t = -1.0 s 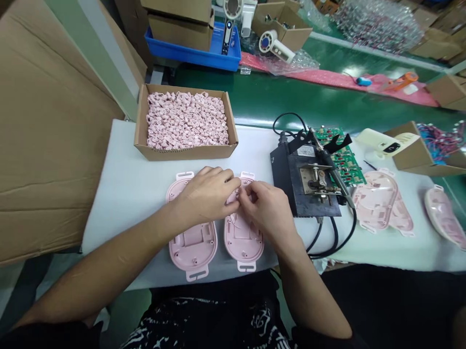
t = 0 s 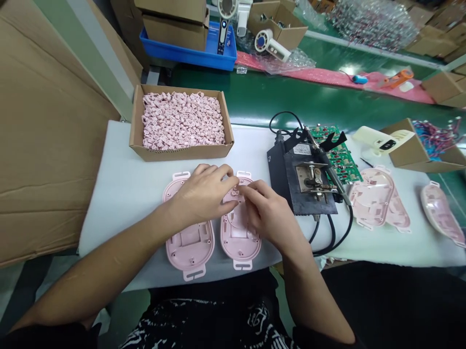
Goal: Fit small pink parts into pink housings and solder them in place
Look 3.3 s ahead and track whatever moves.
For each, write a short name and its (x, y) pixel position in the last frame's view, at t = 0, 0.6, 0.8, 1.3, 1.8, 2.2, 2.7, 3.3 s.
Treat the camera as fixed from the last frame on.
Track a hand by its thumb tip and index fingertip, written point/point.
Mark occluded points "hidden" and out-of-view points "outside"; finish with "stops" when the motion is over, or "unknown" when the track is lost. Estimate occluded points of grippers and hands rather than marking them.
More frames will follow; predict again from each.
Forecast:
left hand: (235, 198)/(235, 187) (236, 192)/(234, 188) (235, 193)/(234, 191) (234, 192)/(232, 193) (233, 195)/(232, 194) (234, 195)/(232, 192) (234, 194)/(230, 192) (233, 196)/(230, 197)
right hand: (248, 200)/(235, 191) (249, 199)/(237, 193) (250, 199)/(238, 193) (247, 201)/(236, 197) (241, 194)/(240, 194) (246, 190)/(241, 184) (245, 187)/(232, 173) (245, 184)/(234, 176)

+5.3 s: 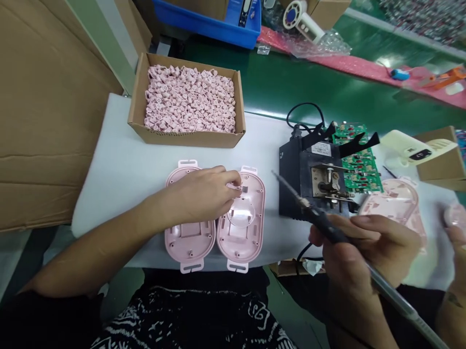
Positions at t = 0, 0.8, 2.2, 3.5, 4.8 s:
pink plastic housing: (241, 219) (242, 221) (243, 222) (227, 221) (227, 221)
soldering iron: (346, 247) (319, 237) (315, 235) (237, 209) (220, 214)
left hand: (229, 197)/(235, 198) (227, 200)/(232, 201) (229, 201)/(233, 202) (177, 190)/(180, 185) (179, 190)/(180, 187)
right hand: (335, 240)/(332, 213) (289, 215)/(297, 221) (283, 217)/(295, 224) (228, 196)/(230, 205) (212, 205)/(220, 213)

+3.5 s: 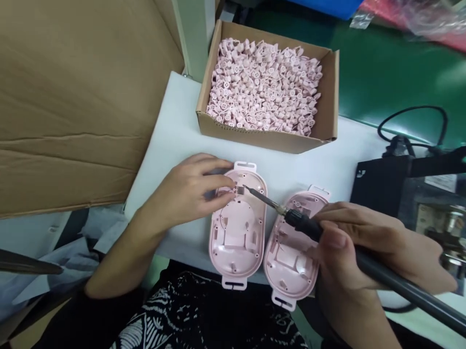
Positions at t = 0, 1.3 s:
soldering iron: (364, 262) (329, 258)
right hand: (318, 223)/(319, 236) (291, 228)/(299, 240)

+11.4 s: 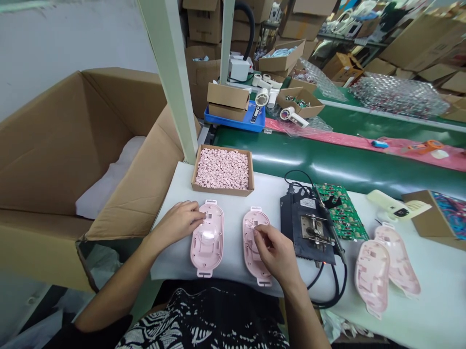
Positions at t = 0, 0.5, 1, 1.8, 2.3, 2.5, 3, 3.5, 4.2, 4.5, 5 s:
soldering iron: (334, 236) (334, 236) (334, 236) (334, 236) (334, 236) (334, 236) (334, 236) (334, 236) (330, 224) (328, 220) (336, 226)
left hand: (201, 220)/(205, 220) (204, 214)/(203, 217) (206, 207)/(208, 203) (206, 212)/(206, 210) (212, 214)/(212, 205) (211, 215)/(212, 204) (241, 235)/(243, 229) (252, 234)/(254, 226) (222, 211)/(222, 213) (202, 213)/(204, 213) (214, 214)/(215, 211)
right hand: (256, 234)/(254, 233) (259, 235)/(256, 236) (267, 230)/(262, 220) (267, 216)/(261, 203) (259, 217)/(254, 204) (257, 218)/(253, 204) (259, 221)/(256, 209) (257, 219)/(255, 208) (273, 181)/(268, 181) (331, 224)/(332, 219) (343, 238)/(341, 238)

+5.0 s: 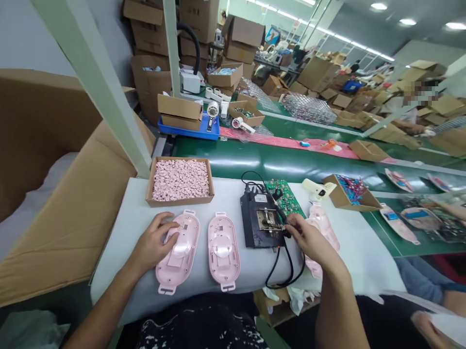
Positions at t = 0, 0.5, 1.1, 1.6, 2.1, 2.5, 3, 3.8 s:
pink plastic housing: (178, 251) (184, 256) stops
soldering iron: (282, 217) (263, 239) (223, 257) (224, 253) (223, 254) (224, 254) (223, 255) (267, 245)
left hand: (177, 231)/(179, 226) (178, 239)/(182, 232) (180, 237)/(185, 232) (180, 238)/(184, 235) (182, 237)/(184, 234) (182, 237)/(185, 234) (182, 237)/(184, 234) (197, 234)/(197, 231)
right hand: (289, 226)/(288, 226) (282, 260)/(251, 236) (210, 249)/(211, 250) (212, 244)/(213, 250) (210, 246)/(212, 253) (210, 246)/(212, 255) (210, 246)/(211, 254) (253, 234)/(253, 238)

